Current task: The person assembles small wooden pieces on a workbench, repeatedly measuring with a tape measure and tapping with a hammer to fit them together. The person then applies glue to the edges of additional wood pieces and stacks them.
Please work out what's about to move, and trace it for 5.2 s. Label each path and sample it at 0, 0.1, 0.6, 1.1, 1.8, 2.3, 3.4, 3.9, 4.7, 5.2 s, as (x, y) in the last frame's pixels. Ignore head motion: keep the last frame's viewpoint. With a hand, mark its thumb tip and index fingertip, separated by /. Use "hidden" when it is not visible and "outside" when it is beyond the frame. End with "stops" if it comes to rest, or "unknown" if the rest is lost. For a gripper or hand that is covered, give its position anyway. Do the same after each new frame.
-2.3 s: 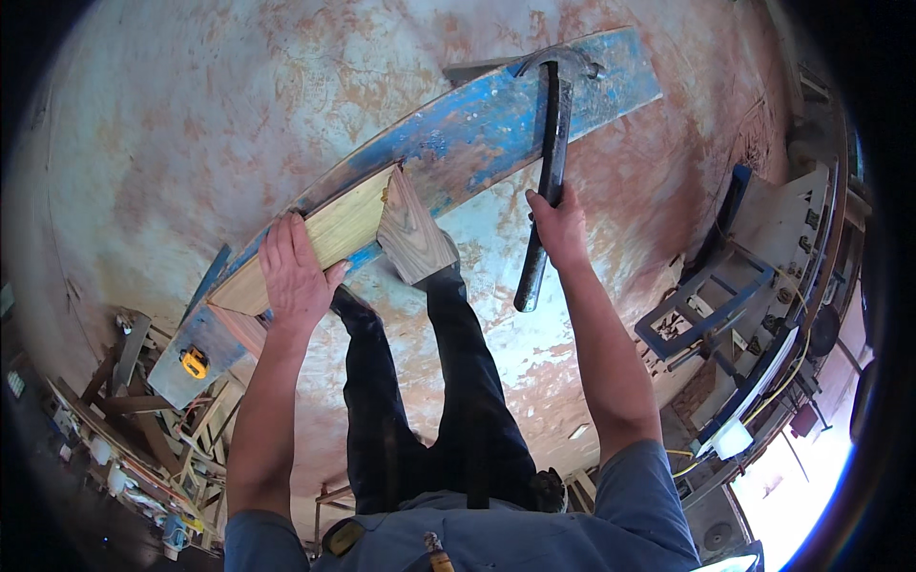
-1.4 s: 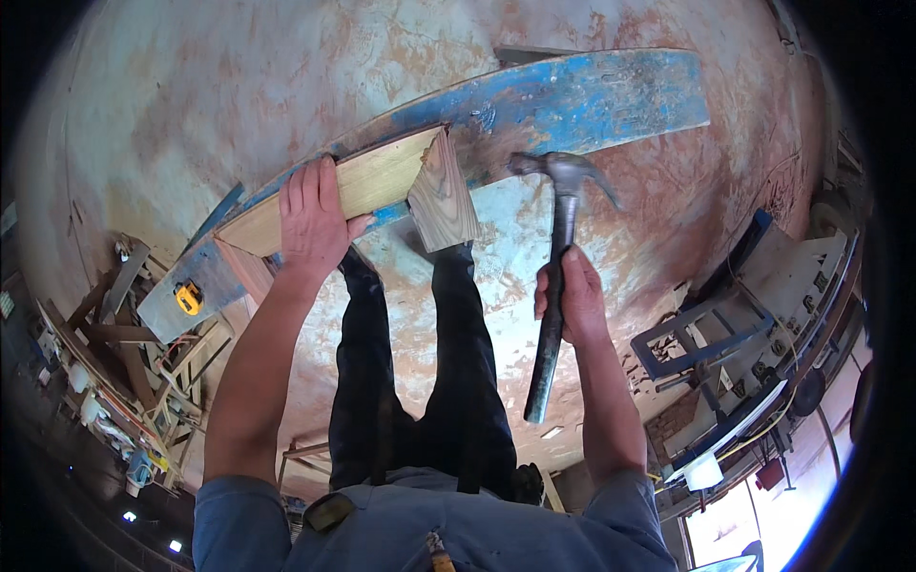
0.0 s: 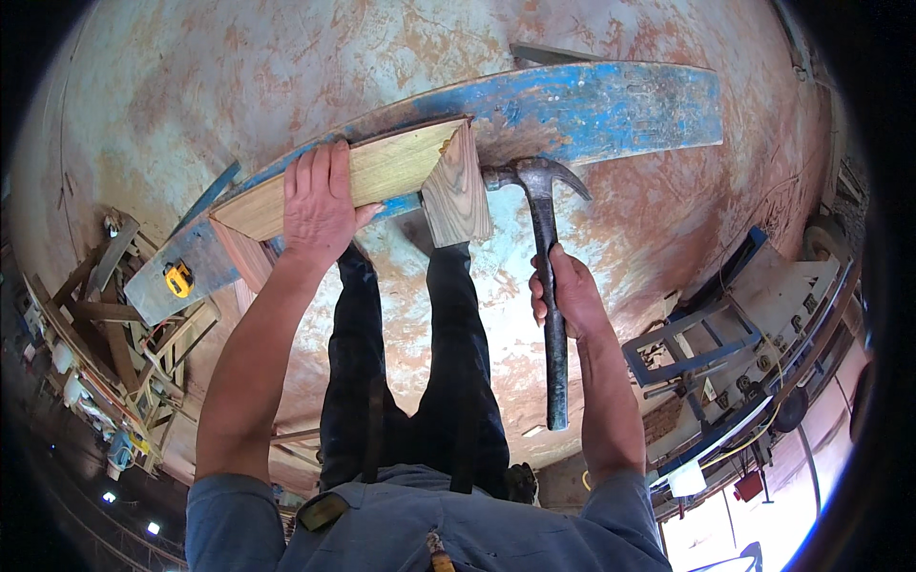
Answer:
claw hammer with black handle: (548, 272) (554, 267) (544, 271) (551, 269) (234, 315) (245, 318) (239, 316) (222, 318) (635, 187) (619, 180)
yellow tape measure: (178, 279) (178, 279) (178, 279) (178, 279) (178, 279) (178, 279) (178, 279) (178, 279) (186, 270) (206, 338)
left hand: (373, 207)/(341, 141) (373, 207)/(341, 141) (373, 206)/(342, 141) (379, 209)/(338, 139) (229, 305)/(242, 290) (227, 298)/(254, 299) (224, 292)/(250, 298) (201, 296)/(220, 288) (197, 270)/(172, 260) (192, 325)/(210, 308)
right hand: (556, 241)/(536, 267) (561, 239)/(539, 264) (554, 240)/(533, 265) (557, 264)/(540, 269) (322, 253)/(299, 198) (320, 227)/(293, 162) (314, 232)/(301, 162) (295, 250)/(289, 165) (620, 181)/(633, 192) (558, 209)/(577, 196)

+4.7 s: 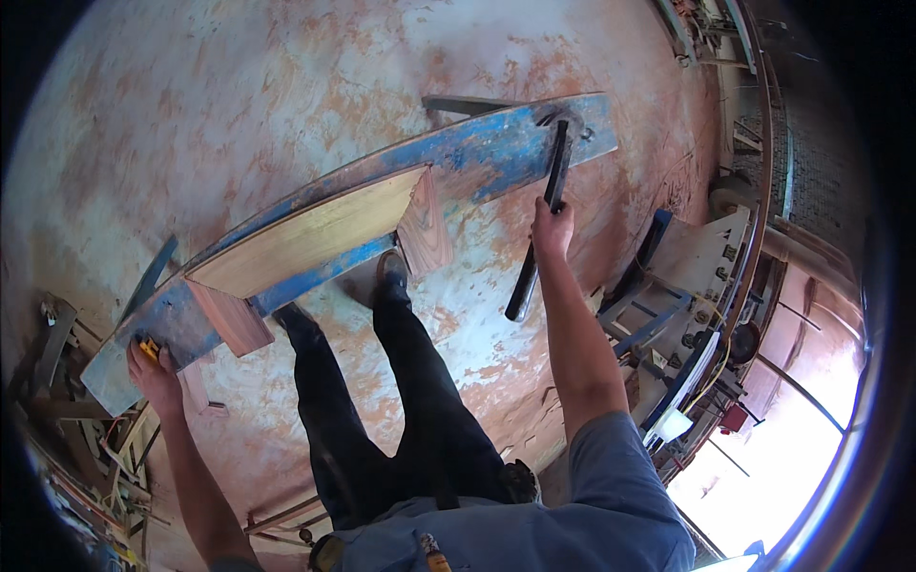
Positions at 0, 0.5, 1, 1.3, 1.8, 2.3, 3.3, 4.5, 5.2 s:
yellow tape measure: (149, 350) (197, 413) (306, 388) (194, 349) (171, 319) (173, 324) (177, 311) (300, 391) (307, 387)
U-shaped wooden frame with pale middle board: (318, 233) (318, 233) (318, 233) (318, 233) (318, 233) (318, 233) (318, 233) (304, 235) (296, 236)
left hand: (159, 350)/(132, 340) (181, 400)/(194, 381) (312, 393)/(293, 343) (198, 350)/(198, 336) (185, 316)/(183, 313) (188, 311)/(185, 305) (187, 301)/(183, 296) (276, 361)/(286, 356) (281, 358)/(290, 352)
right hand: (537, 198)/(549, 204) (500, 228)/(512, 214) (322, 385)/(311, 369) (415, 243)/(409, 236) (441, 184)/(443, 177) (451, 182)/(451, 174) (462, 177)/(462, 171) (290, 271)/(283, 243) (297, 266)/(288, 234)

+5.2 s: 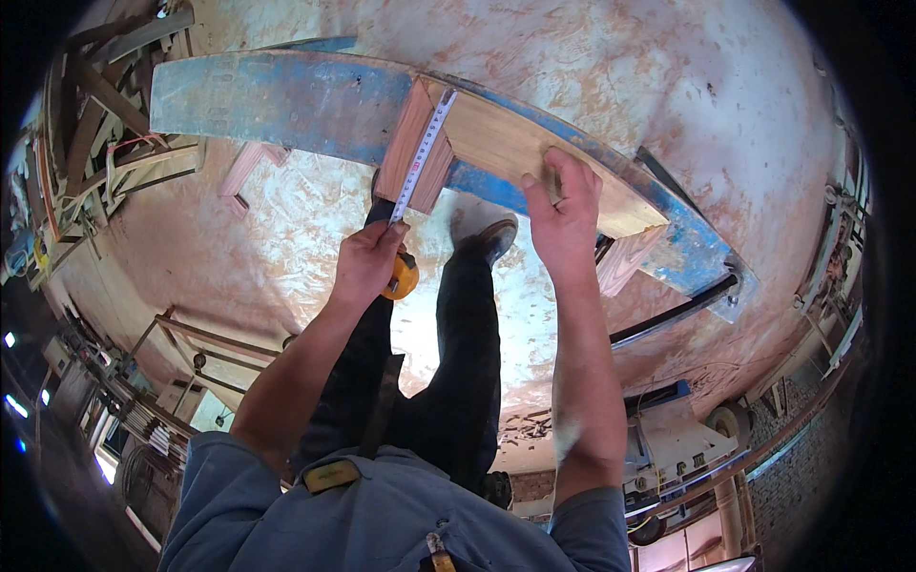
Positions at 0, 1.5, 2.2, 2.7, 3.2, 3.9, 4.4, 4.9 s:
yellow tape measure: (399, 276) (536, 341) (544, 320) (546, 319) (555, 323) (666, 286) (684, 262) (695, 283)
U-shaped wooden frame with pale middle board: (527, 154) (562, 176) (557, 171) (561, 171) (564, 171) (560, 172) (558, 173) (430, 239)
left hand: (401, 229)/(408, 231) (526, 288)/(534, 248) (526, 186)/(568, 143) (527, 184)/(572, 144) (526, 184)/(569, 141) (516, 192)/(562, 128) (518, 190)/(565, 133) (398, 258)/(410, 202)
right hand: (527, 182)/(550, 153) (581, 307)/(562, 311) (583, 291)/(570, 295) (582, 291)/(571, 292) (597, 298)/(583, 298) (703, 256)/(706, 267) (697, 244)/(716, 244) (692, 314)/(713, 304)

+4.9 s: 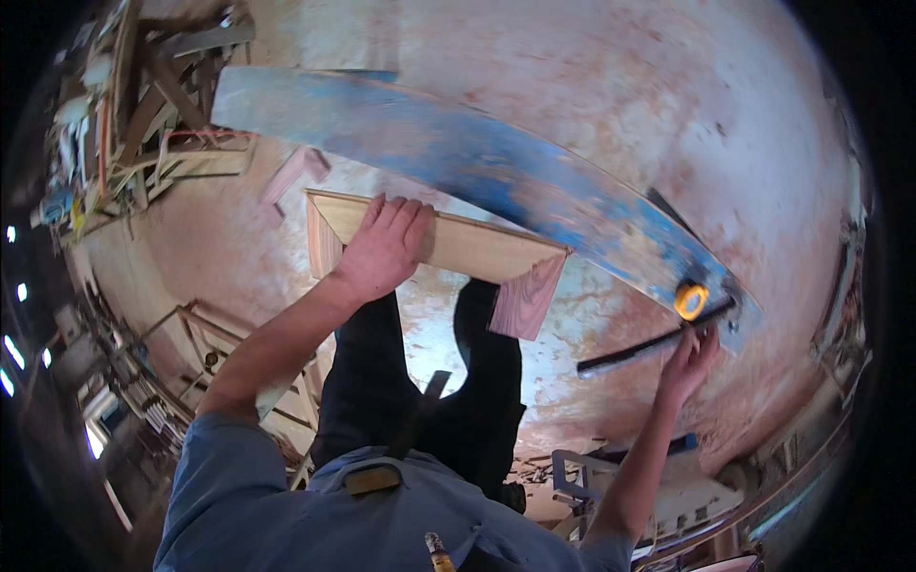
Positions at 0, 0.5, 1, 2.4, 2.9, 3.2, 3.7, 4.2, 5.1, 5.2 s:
U-shaped wooden frame with pale middle board: (437, 240) (259, 253) (251, 237) (286, 195) (286, 192) (284, 191) (283, 193) (284, 194) (276, 195) (276, 195)
left hand: (408, 257)/(422, 206) (255, 272)/(245, 243) (251, 254)/(239, 236) (292, 206)/(278, 194) (289, 205)/(276, 193) (289, 203)/(276, 191) (287, 203)/(276, 192) (287, 204)/(277, 193) (267, 246)/(272, 247) (253, 248)/(257, 251)
right hand: (687, 331)/(709, 322) (429, 231)/(450, 197) (306, 159)/(302, 115) (303, 162)/(305, 111) unknown

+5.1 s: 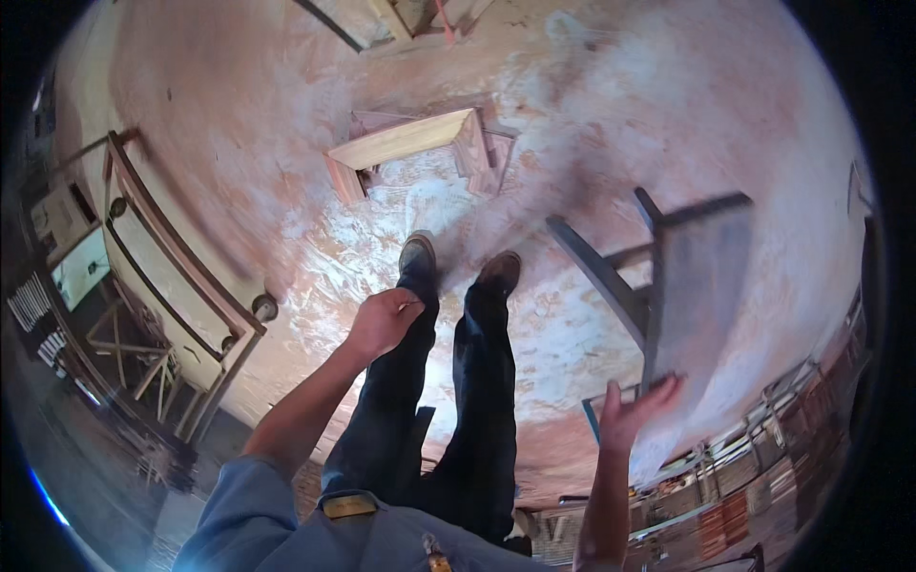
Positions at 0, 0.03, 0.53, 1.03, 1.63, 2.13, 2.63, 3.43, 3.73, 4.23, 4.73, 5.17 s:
right hand: (613, 381)/(676, 374) (612, 377)/(673, 369) (529, 478)/(560, 469) (440, 502)/(460, 494) (411, 499)/(415, 490) (422, 493)/(415, 489) (443, 495)/(453, 486) (460, 502)/(456, 493) (473, 502)/(468, 493) (544, 461)/(544, 453) (609, 458)/(600, 450) (508, 469)/(512, 456)

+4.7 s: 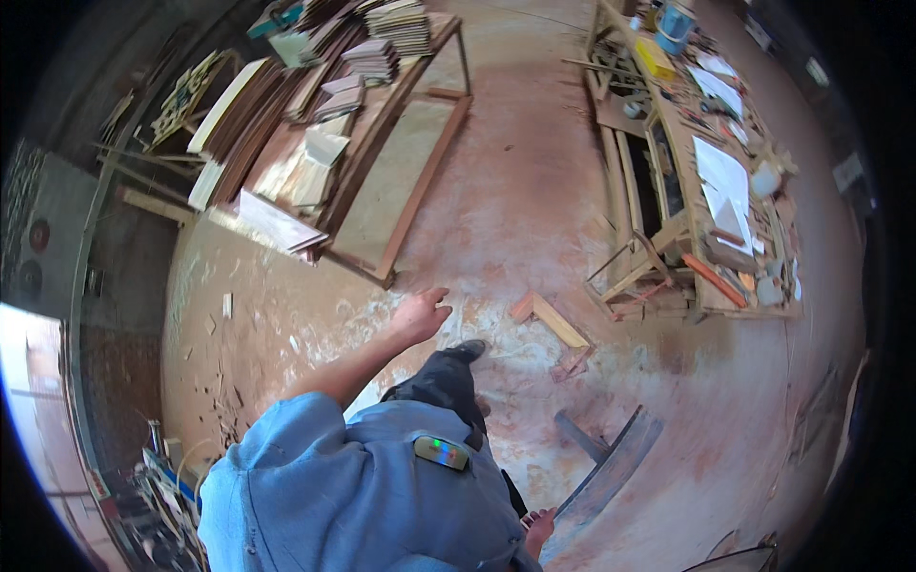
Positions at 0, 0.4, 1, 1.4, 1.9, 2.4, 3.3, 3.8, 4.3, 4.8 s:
mitred wooden plank: (279, 222) (262, 212) (267, 217) (268, 217) (232, 248) (181, 348) (230, 435) (263, 510) outside outside
left hand: (447, 308)/(443, 292) (310, 237)/(292, 229) (292, 214)/(261, 238) (288, 216)/(257, 238) (236, 267)/(253, 250) (198, 373)/(215, 329) (246, 447)/(245, 421) (283, 517)/(263, 482) outside/(297, 566) outside
right hand: (554, 508)/(539, 511) (538, 462)/(536, 462) (540, 362)/(543, 362) (568, 334)/(569, 336) (484, 261)/(486, 248) (365, 296)/(358, 282) (405, 294)/(396, 287) (402, 322)/(396, 313) (360, 440)/(349, 430) (367, 554)/(342, 542)

